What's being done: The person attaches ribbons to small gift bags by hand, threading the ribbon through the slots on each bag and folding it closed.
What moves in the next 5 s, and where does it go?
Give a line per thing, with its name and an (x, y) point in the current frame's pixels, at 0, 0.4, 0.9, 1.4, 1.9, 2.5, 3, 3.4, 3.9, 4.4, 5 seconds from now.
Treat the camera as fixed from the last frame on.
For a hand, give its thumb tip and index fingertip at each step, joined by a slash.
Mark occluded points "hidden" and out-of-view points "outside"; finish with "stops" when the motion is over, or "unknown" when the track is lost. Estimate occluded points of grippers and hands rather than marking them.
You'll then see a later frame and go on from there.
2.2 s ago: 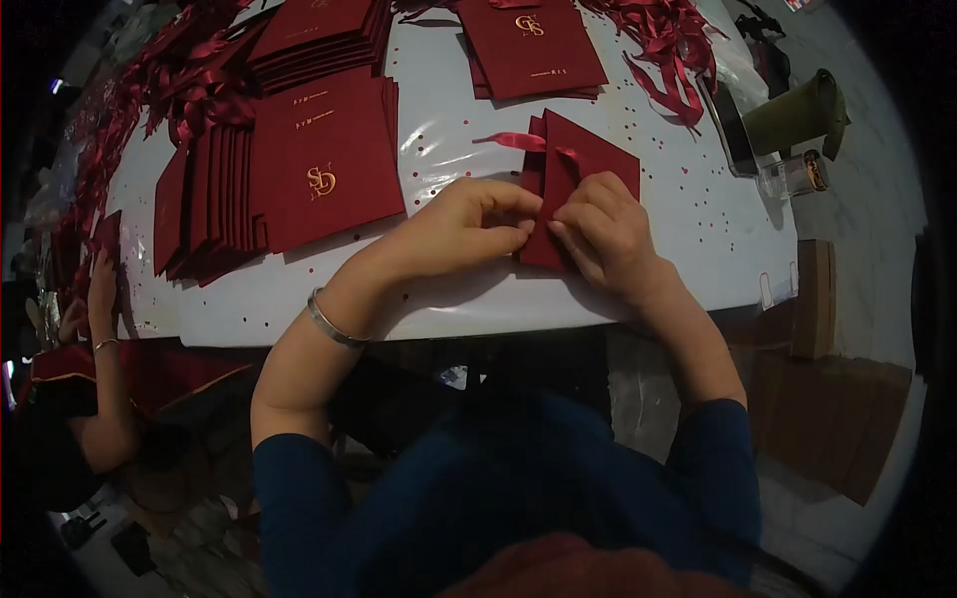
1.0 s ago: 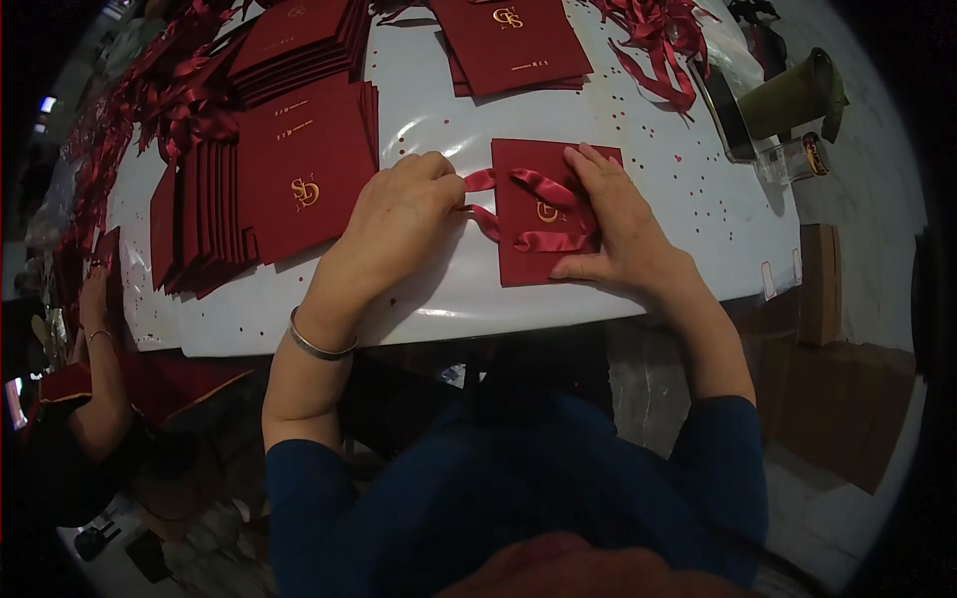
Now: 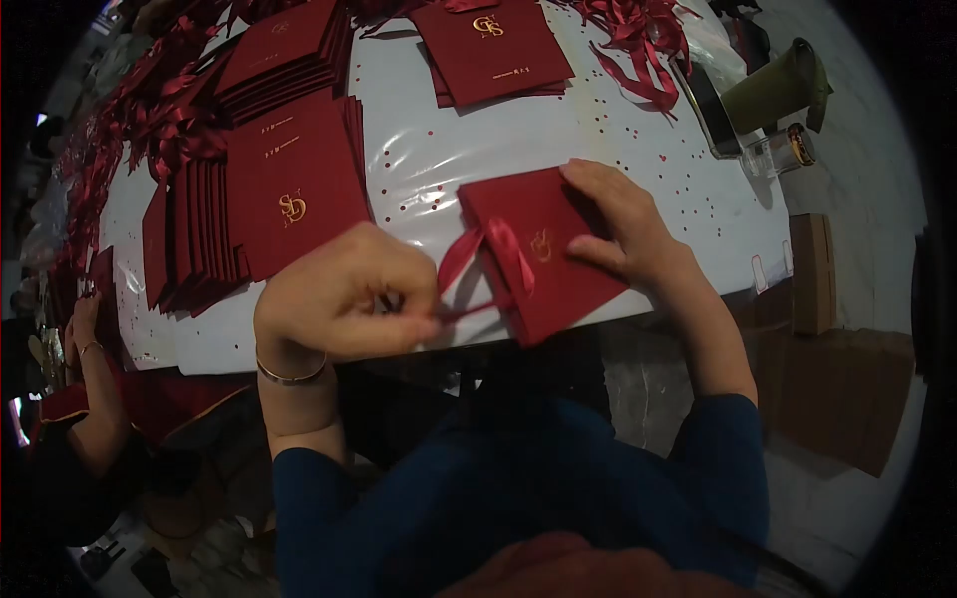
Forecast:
red gift bag with gold logo: (547, 251) (513, 253) (531, 194) (527, 216) (510, 246) (503, 244) (505, 249) (515, 249) (547, 281) (546, 281) (532, 246)
red satin ribbon: (501, 251) (427, 167) (435, 116) (437, 145) stops
red satin ribbon: (639, 81) (613, 65) (640, 37) (590, 78) (574, 95) (565, 106) (571, 110) (576, 110) (585, 123) (599, 175) (553, 267)
left hand: (430, 334)/(391, 326) (304, 145)/(364, 111) (468, 181)/(440, 127) (472, 182)/(472, 160) (492, 199)/(498, 187) (479, 190)/(478, 184) (475, 201)/(485, 178) (475, 202)/(490, 176) (490, 236)/(487, 226) (459, 195)/(459, 176) (481, 211)/(475, 199)
right hand: (564, 260)/(566, 173) (620, 78)/(627, 49) (636, 65)/(633, 62) (535, 146)/(541, 142) (512, 175)/(508, 157) (507, 181)/(508, 174) (497, 187)/(513, 186) (501, 193)/(517, 187) (511, 236)/(531, 226) (513, 229)/(533, 226) (631, 329)/(622, 316)

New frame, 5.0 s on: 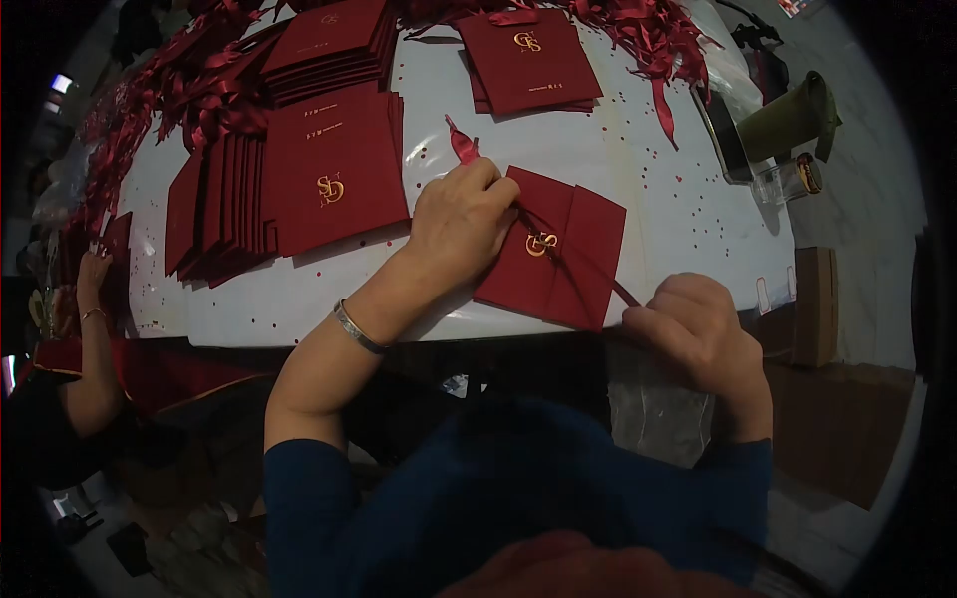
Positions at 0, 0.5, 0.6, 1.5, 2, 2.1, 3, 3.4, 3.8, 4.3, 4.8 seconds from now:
red gift bag with gold logo: (555, 248) (556, 249) (556, 246) (550, 234) (563, 233) (563, 235) (569, 206) (553, 192) (546, 190) (540, 202) (546, 195)
red satin ribbon: (580, 260) (588, 256) (580, 263) (565, 183) (553, 181) (552, 182) (586, 177) (562, 172) (542, 157) (547, 175) (553, 168)
left hand: (510, 212)/(506, 199) (525, 233)/(516, 223) (527, 234)/(516, 224) (514, 211)/(513, 186) (526, 253)/(528, 247) (526, 254)/(523, 253) (529, 238)/(535, 230) (520, 243)/(524, 234) (522, 232)/(526, 217) (522, 258)/(523, 248) (524, 253)/(519, 241)
right hand: (644, 329)/(637, 314) (632, 350)/(627, 327) (615, 353)/(618, 334) (543, 223)/(543, 207) (561, 200)/(561, 190) (561, 201)/(561, 190) (549, 250)/(549, 239) (557, 247)/(547, 237) (551, 219)/(555, 213) (549, 247)/(554, 241) (556, 243)/(556, 236)

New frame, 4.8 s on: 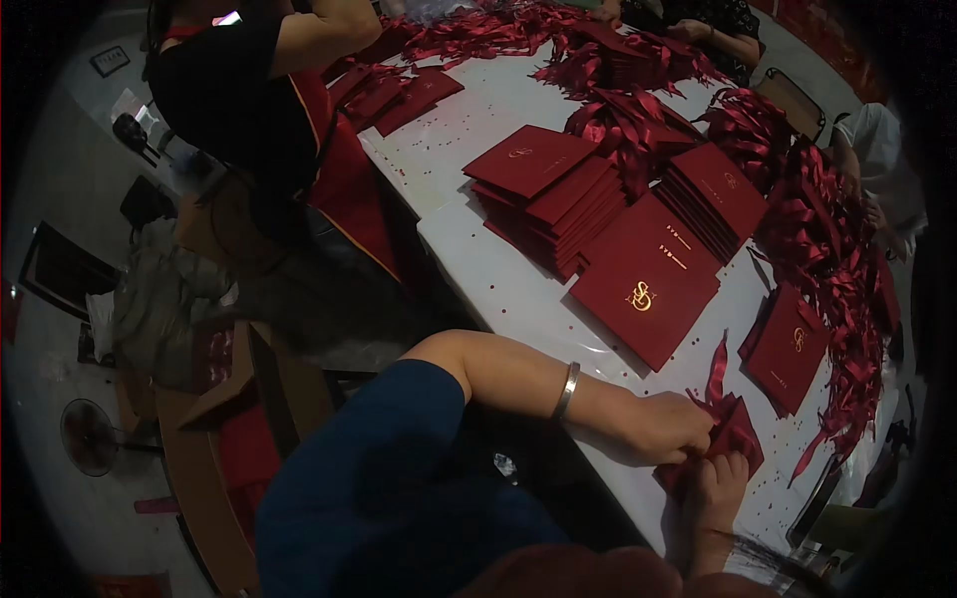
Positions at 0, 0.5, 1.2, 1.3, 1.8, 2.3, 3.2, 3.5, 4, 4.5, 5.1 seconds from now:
red gift bag with gold logo: (721, 444) (713, 449) (716, 462) (716, 463) (717, 465) (716, 467) (753, 448) (836, 340) (798, 343) (792, 329) (792, 329)
red gift bag with gold logo: (649, 280) (649, 280) (649, 280) (649, 280) (649, 280) (649, 280) (649, 280) (649, 280) (649, 280) (654, 288) (625, 344)
red satin ribbon: (718, 368) (718, 368) (718, 368) (718, 368) (718, 368) (718, 368) (738, 381) (867, 309) (818, 307) stops
red satin ribbon: (806, 454) (806, 454) (806, 454) (806, 454) (806, 454) (806, 454) (806, 454) (806, 454) (806, 454) (813, 450) (790, 421)
left hand: (675, 461)/(681, 452) (672, 458)/(672, 453) (666, 409)/(666, 401) (662, 401)/(662, 393) (675, 393)/(680, 390) (678, 411)/(684, 406) (738, 348)/(741, 340) (733, 325)/(735, 312) (710, 417)/(719, 408) (700, 298)/(700, 274) (683, 312)/(686, 265)
right hand: (691, 474)/(699, 471) (688, 476)/(698, 469) (702, 485)/(721, 464) (701, 484)/(723, 463) (705, 485)/(736, 462) (694, 482)/(747, 452) (731, 484)/(745, 480) (881, 361)/(871, 372) (771, 387)/(829, 358) (804, 467)/(820, 457) (735, 445)/(743, 428)

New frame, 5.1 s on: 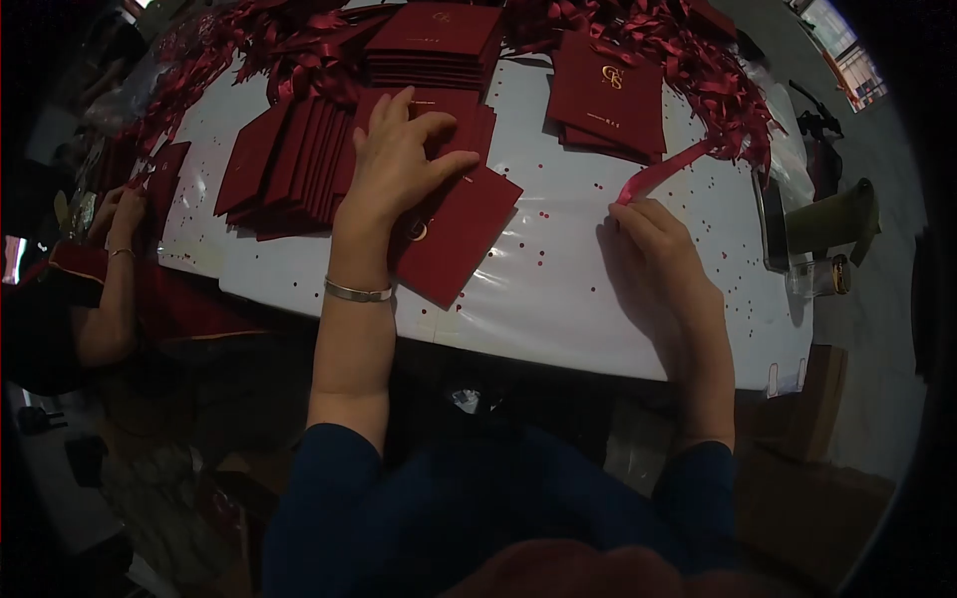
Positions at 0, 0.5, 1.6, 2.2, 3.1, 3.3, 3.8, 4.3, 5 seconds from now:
red gift bag with gold logo: (449, 227) (522, 242) (628, 194) (623, 187) (586, 290) (585, 290) (581, 302) (585, 303) (596, 296)
red satin ribbon: (662, 170) (690, 162) hidden hidden (659, 201) (661, 199) (663, 204) stops
left hand: (465, 160)/(437, 120) (526, 162)/(497, 171) (549, 169)/(548, 160) (553, 171)/(556, 170) (586, 241)/(591, 228) (580, 246)/(581, 238) (578, 258)/(578, 249) (577, 255)/(579, 246) (577, 250)/(580, 233)
right hand: (626, 233)/(617, 212) (656, 204)/(654, 199) (710, 199)/(709, 195) (691, 212)/(685, 202) (609, 232)/(608, 229) (611, 233)/(611, 231) (596, 250)/(598, 244) (592, 246)/(599, 247) (589, 236)/(598, 241)

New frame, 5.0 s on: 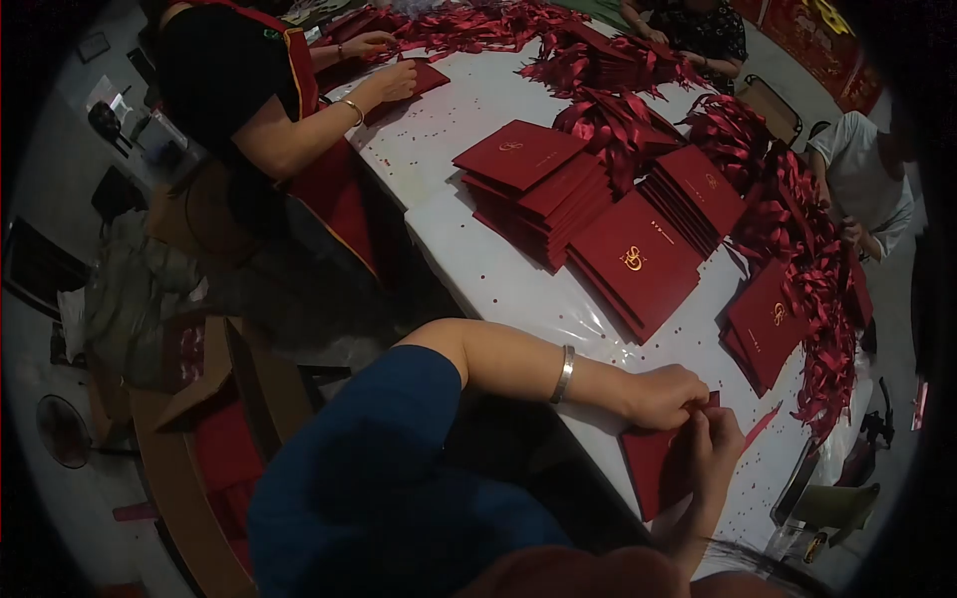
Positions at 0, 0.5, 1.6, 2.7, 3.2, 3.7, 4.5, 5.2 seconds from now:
red gift bag with gold logo: (667, 456) (658, 469) (668, 458) (671, 459) (678, 455) (699, 438) (699, 429) (703, 423)
red satin ribbon: (760, 426) (755, 431) (755, 435) (710, 372) (706, 442) (701, 434) (712, 422) (723, 410)
left hand: (684, 417)/(693, 407) (678, 427)/(688, 419) (687, 415)/(693, 409) (721, 344)/(715, 341) (726, 339)/(723, 341) (673, 437)/(700, 406) (690, 408)/(695, 392) (679, 426)/(683, 422)
right hand: (699, 414)/(700, 421) (695, 425)/(697, 427) (699, 426)/(707, 417) (686, 426)/(697, 435) (704, 490)/(711, 481) (646, 485)/(659, 457) (644, 470)/(656, 460) (705, 431)/(702, 431)

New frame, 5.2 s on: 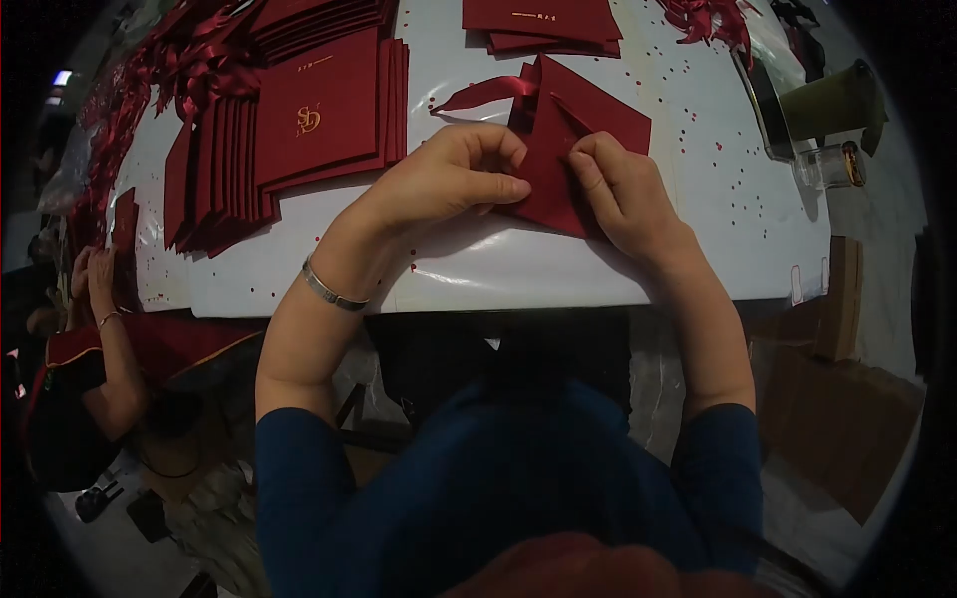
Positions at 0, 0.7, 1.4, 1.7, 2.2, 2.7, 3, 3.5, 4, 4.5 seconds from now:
red gift bag with gold logo: (571, 147) (585, 137) (585, 138) (594, 142) (583, 165) (577, 166) (579, 166) stops
red satin ribbon: (570, 115) (590, 116) (581, 109) (600, 121) (581, 145) (547, 161) (548, 162) (536, 167) (532, 166) (531, 147)
left hand: (526, 191)/(530, 179) (536, 177)/(542, 158) (527, 183)/(540, 159) (533, 195)/(554, 176) (522, 200)/(515, 196) (392, 218)/(391, 206) (431, 195)/(437, 180) (418, 224)/(420, 212) (416, 231)/(409, 225) (532, 301)/(550, 188)
right hand: (572, 159)/(575, 159) (550, 171)/(562, 173) (566, 175)/(579, 168) (566, 192)/(576, 187) (575, 243)/(610, 118) (571, 242)/(605, 121) (574, 239)/(603, 124) (578, 241)/(594, 140) (580, 243)/(598, 141) (671, 80)/(665, 62)

